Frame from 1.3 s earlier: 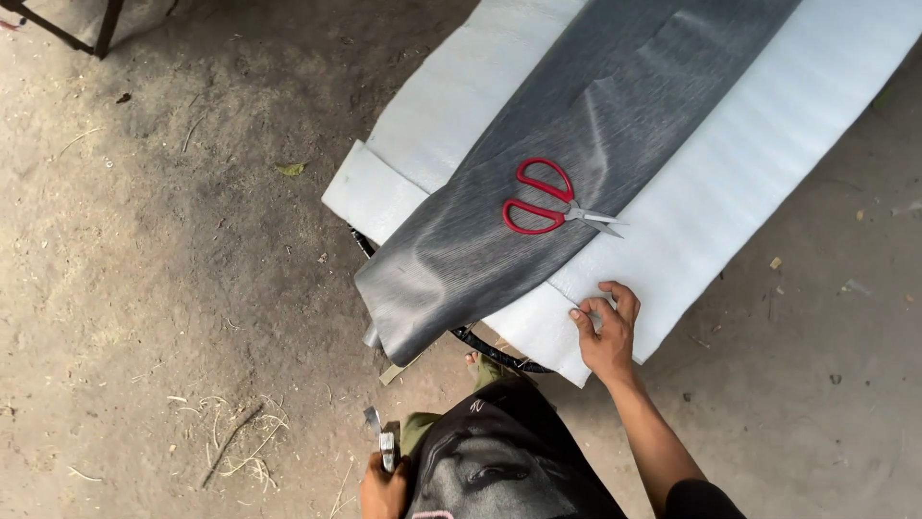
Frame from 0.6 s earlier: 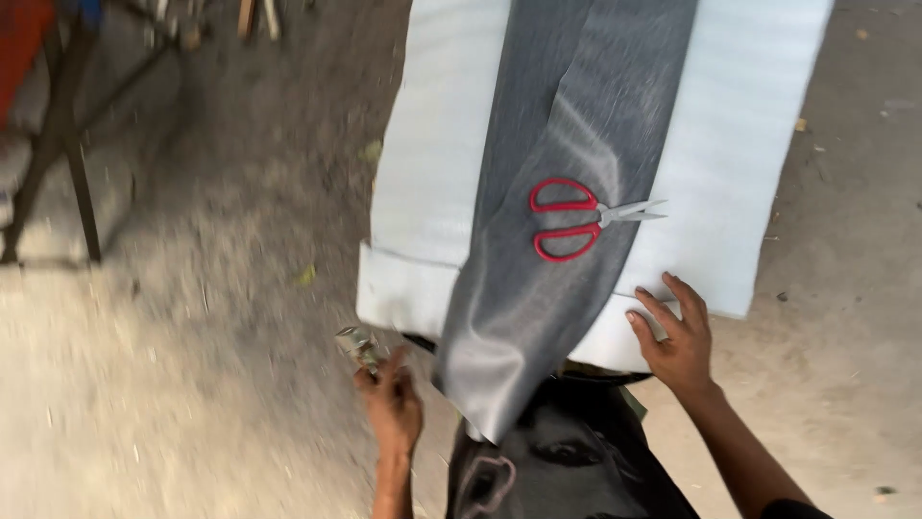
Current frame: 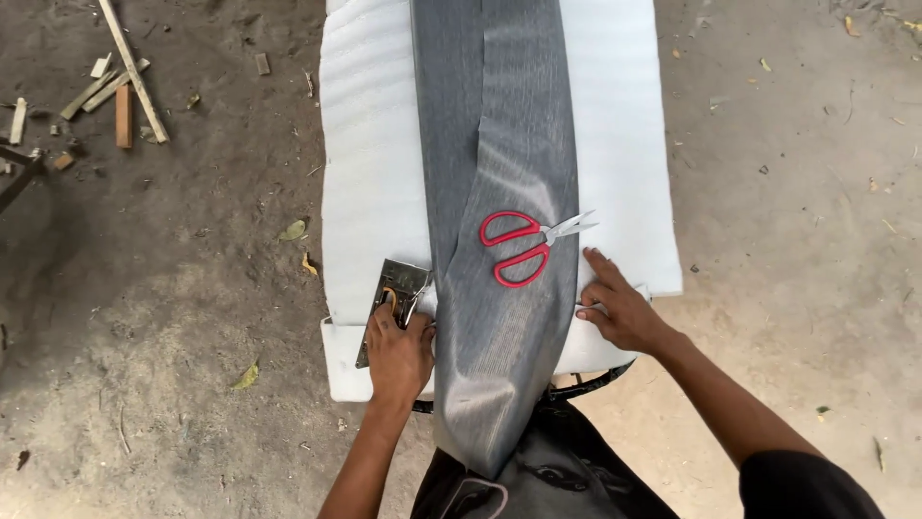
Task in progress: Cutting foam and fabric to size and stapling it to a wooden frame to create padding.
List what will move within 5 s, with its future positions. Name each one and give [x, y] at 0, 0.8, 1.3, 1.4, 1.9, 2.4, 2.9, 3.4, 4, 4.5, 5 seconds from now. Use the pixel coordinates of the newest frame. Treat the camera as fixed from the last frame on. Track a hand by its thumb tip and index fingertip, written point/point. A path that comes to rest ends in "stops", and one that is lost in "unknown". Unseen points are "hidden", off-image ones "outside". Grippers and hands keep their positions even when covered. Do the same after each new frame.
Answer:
metal staple gun: [396, 300] [387, 300] [447, 252] [471, 235] [474, 252] stops
narrow white foam strip: [583, 346] [583, 346] [583, 346] [583, 346] [593, 326] [596, 324] [601, 320] [608, 330] [603, 345] stops
left hand: [430, 329]/[424, 323] [427, 325]/[421, 318] [475, 281]/[482, 264] [500, 269]/[504, 260] [596, 353]/[591, 360] [589, 331]/[591, 332] [593, 322]/[593, 330] [581, 374]/[584, 374] [463, 455]/[476, 452] [411, 418]/[416, 420] [408, 442]/[404, 436]
right hand: [576, 312]/[590, 307] [577, 307]/[588, 301] [605, 299]/[606, 275] [608, 299]/[607, 279] [615, 325]/[595, 261] [607, 303]/[592, 264] [607, 292]/[589, 266] [614, 290]/[598, 267] [604, 353]/[586, 319] [617, 363]/[598, 328] [601, 342]/[589, 309]

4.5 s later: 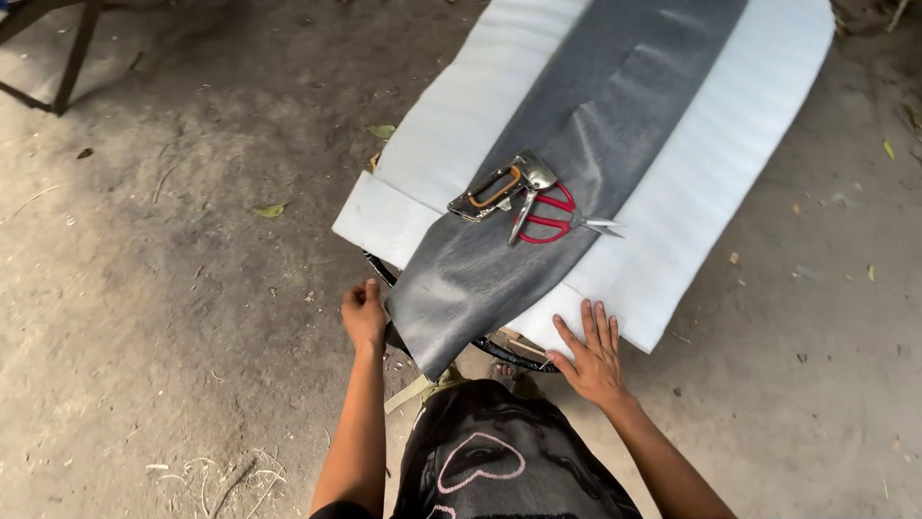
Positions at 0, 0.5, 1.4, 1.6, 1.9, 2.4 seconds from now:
left hand: [371, 280]/[373, 289] [357, 287]/[357, 285] [526, 378]/[525, 373] [529, 381]/[526, 376] [525, 376]/[522, 372] [526, 312]/[528, 300]
right hand: [551, 356]/[557, 318] [551, 338]/[561, 309] [578, 358]/[583, 364] stops

